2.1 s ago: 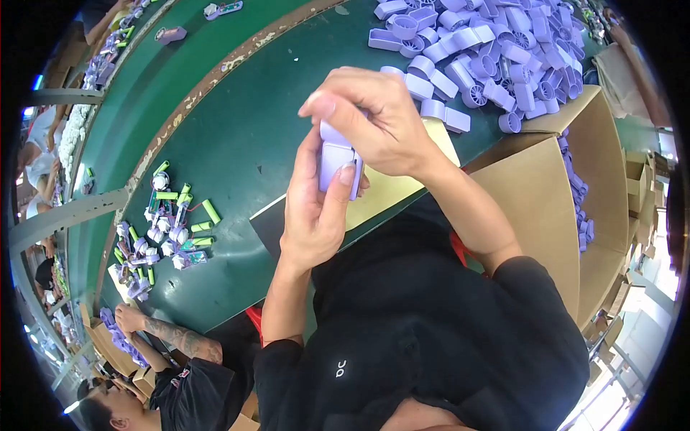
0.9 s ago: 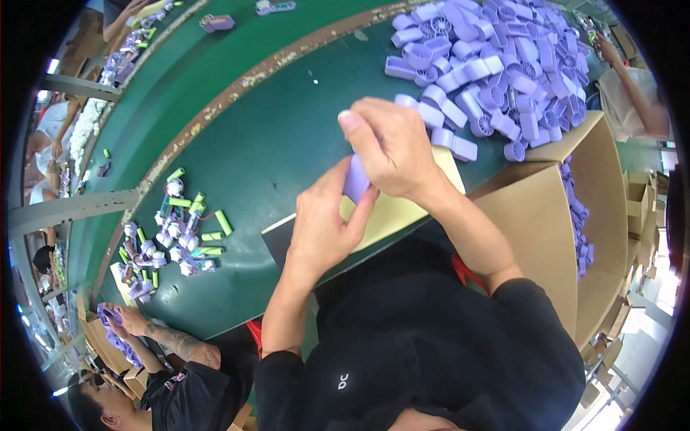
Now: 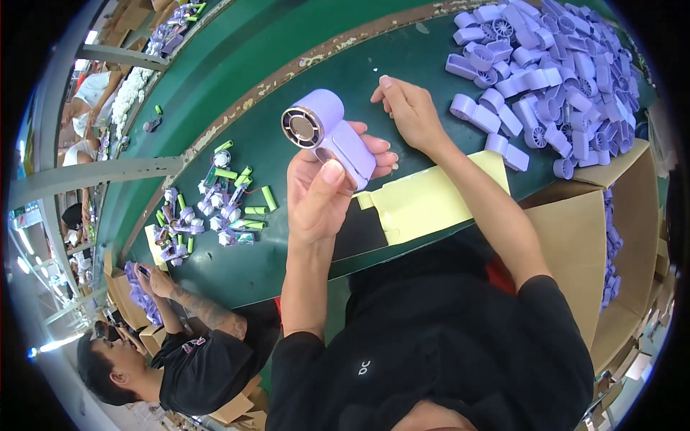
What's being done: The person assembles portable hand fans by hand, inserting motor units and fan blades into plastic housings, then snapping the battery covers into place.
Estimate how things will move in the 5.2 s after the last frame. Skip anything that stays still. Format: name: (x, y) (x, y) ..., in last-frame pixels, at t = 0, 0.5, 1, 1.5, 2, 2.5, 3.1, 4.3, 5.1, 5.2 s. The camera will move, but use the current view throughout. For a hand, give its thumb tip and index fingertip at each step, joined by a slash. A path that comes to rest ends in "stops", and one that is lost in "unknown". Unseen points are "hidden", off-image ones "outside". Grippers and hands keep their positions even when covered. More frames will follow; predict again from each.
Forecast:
assembled purple hand fan: (329, 138) (441, 101) (436, 132) (388, 114) (314, 25) (250, 5) hidden outside stops
fan motor unit with cover and green battery: (232, 211) (232, 211) (232, 211) (232, 211) (232, 211) (233, 208) (235, 203) (513, 121) (522, 92) (508, 84)
purple fan housing: (475, 113) (475, 113) (475, 113) (475, 113) (475, 113) (475, 113) (475, 113) hidden (385, 101) (362, 116)
left hand: (332, 163)/(358, 124) (403, 158)/(382, 117) (415, 161)/(397, 127) (342, 163)/(384, 124) (318, 67)/(309, 59) (266, 9)/(240, 16) (251, 194)/(243, 177) (406, 138)/(419, 90) (375, 118)/(364, 93) (349, 134)/(339, 101)
right hand: (384, 79)/(379, 102) (370, 50)/(370, 90) (416, 35)/(390, 99) (383, 47)/(364, 89) (367, 88)/(369, 102) (352, 107)/(365, 115) (355, 101)/(366, 100) (517, 156)/(514, 108) (526, 117)/(525, 87) (510, 114)/(514, 84)

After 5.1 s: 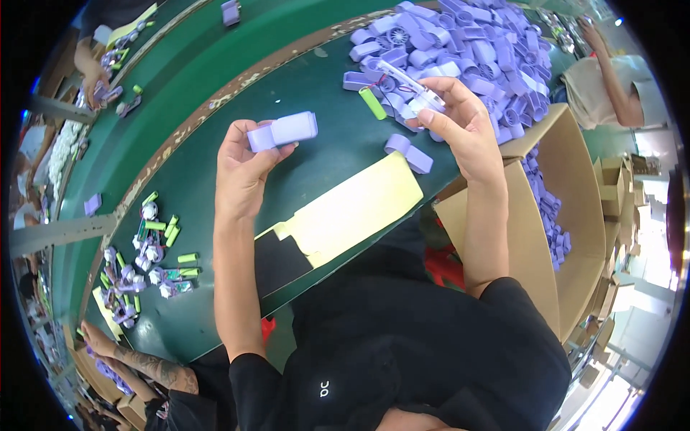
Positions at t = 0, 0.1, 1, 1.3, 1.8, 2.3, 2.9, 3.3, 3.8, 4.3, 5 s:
fan motor unit with cover and green battery: (410, 92) (395, 87) (353, 126) (348, 130) (335, 130) (331, 133) (329, 143) (327, 176) (346, 196) (338, 194) (333, 175)
purple fan housing: (282, 130) (265, 149) (247, 156) (268, 152) (279, 150) (281, 149) (279, 153) (298, 169) (316, 188) (309, 188) (298, 183)
left hand: (278, 148)/(265, 127) (257, 169)/(244, 138) (269, 159)/(252, 151) (251, 158)/(275, 133) (270, 162)/(290, 122) (294, 167)/(257, 121) (292, 170)/(254, 124) (304, 188)/(286, 132) (315, 212)/(309, 150) (308, 210)/(302, 153) (307, 209)/(285, 156)
right hand: (419, 114)/(417, 86) (403, 115)/(405, 87) (366, 150)/(364, 118) (368, 160)/(361, 120) (356, 165)/(351, 119) (350, 170)/(346, 125) (345, 179)/(341, 136) (338, 180)/(314, 158) (342, 199)/(327, 187) (335, 211)/(325, 196) (318, 182)/(314, 179)

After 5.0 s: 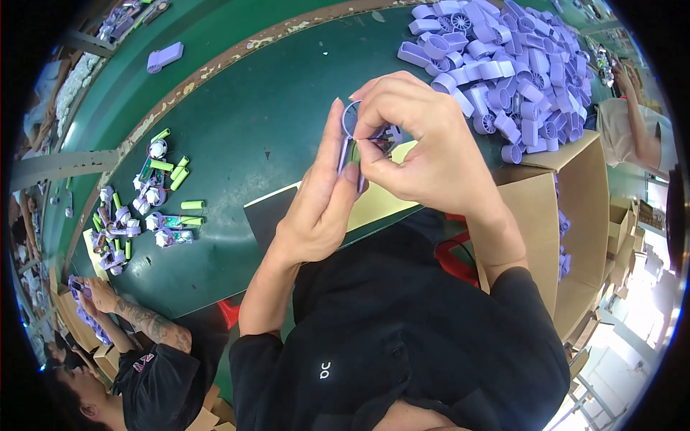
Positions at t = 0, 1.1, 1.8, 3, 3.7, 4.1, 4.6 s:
fan motor unit with cover and green battery: (390, 137) (309, 117) (310, 113) hidden (317, 110) (335, 111) (354, 120)
purple fan housing: (350, 137) (287, 125) (283, 123) (289, 117) (291, 121) (308, 127) (322, 125)
small black foam pad: hidden hidden (311, 152) (301, 132) (310, 139) (314, 143) (325, 143)
left hand: (352, 168)/(335, 107) (292, 142)/(266, 102) (292, 143)/(265, 98) (311, 145)/(262, 102) (306, 141)/(270, 104) (317, 150)/(286, 105) (326, 164)/(282, 95)
right hand: (373, 141)/(373, 135) (321, 212)/(313, 198) (323, 154)/(328, 149) (309, 130)/(313, 130) (317, 149)/(302, 131) (338, 157)/(315, 138) (386, 153)/(410, 95)

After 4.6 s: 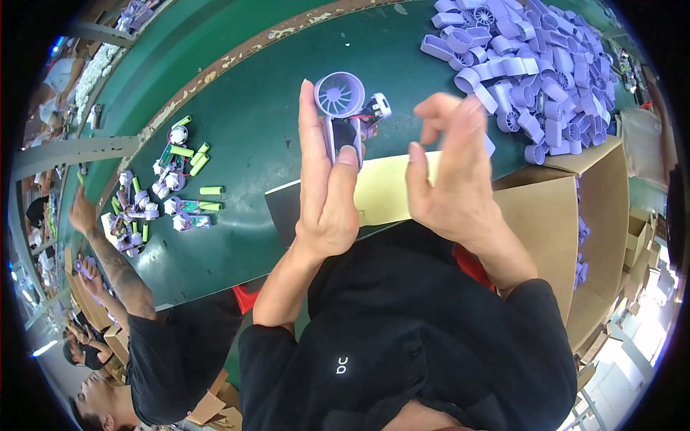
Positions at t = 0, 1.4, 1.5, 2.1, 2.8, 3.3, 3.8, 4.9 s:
fan motor unit with cover and green battery: (373, 111) (365, 133) (364, 132) (374, 127) (374, 125) (373, 120) (377, 125) (406, 150)
purple fan housing: (341, 115) (333, 125) (332, 125) (343, 125) (345, 124) (343, 123) (354, 123) (389, 144)
left hand: (344, 155)/(301, 85) (311, 139)/(333, 102) (311, 137)/(329, 101) (354, 132)/(353, 101) (353, 138)/(348, 99) (354, 137)/(334, 91) (362, 141)/(343, 93) (404, 177)/(382, 131)
right hand: (405, 146)/(428, 85) (387, 125)/(374, 118) (390, 123)/(380, 112) (386, 133)/(382, 95) (383, 130)/(381, 92) (382, 128)/(381, 92) (383, 129)/(375, 91) (400, 76)/(390, 102)

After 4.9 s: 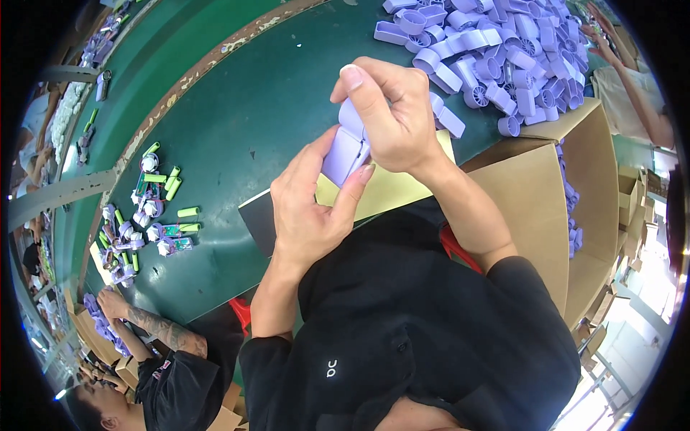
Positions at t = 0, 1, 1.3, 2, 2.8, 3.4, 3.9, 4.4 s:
fan motor unit with cover and green battery: (364, 145) (311, 114) (370, 111) (259, 37) (178, 5) hidden hidden outside
purple fan housing: (346, 142) (312, 120) (340, 119) (350, 138) (171, 9) hidden hidden outside
fan motor unit with cover and green battery: (175, 246) (175, 246) (175, 246) (175, 246) (175, 246) (175, 246) (165, 225) (154, 198)
left hand: (368, 173)/(338, 129) (312, 141)/(310, 112) (350, 161)/(307, 120) (344, 165)/(322, 122) (175, 7)/(157, 26) (57, 196)/(54, 182) (164, 290)/(154, 289) (120, 268)/(95, 260)
right hand: (343, 72)/(341, 100) (361, 73)/(336, 90) (381, 54)/(336, 92) (391, 43)/(342, 87) (288, 145)/(300, 141) (193, 176)/(189, 168) (173, 254)/(167, 252) (165, 212)/(150, 173)

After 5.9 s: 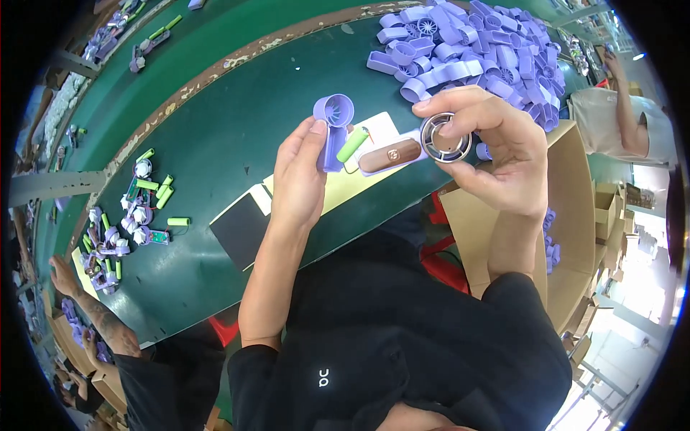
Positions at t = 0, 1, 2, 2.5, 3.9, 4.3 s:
fan motor unit with cover and green battery: (415, 148) (398, 118) (399, 117) (384, 124) (360, 189) (354, 176)
purple fan housing: (333, 129) (352, 147) (343, 140) (330, 139) (332, 146) (331, 151)
left hand: (314, 118)/(335, 111) (343, 157)/(361, 119) (343, 155)/(318, 101) (332, 154)/(316, 106) (333, 162)/(321, 116) (330, 177)/(309, 124)
right hand: (450, 159)/(447, 130) (429, 129)/(416, 91) (430, 131)/(420, 95) (403, 143)/(391, 102) (359, 157)/(361, 152) (340, 151)/(346, 142)

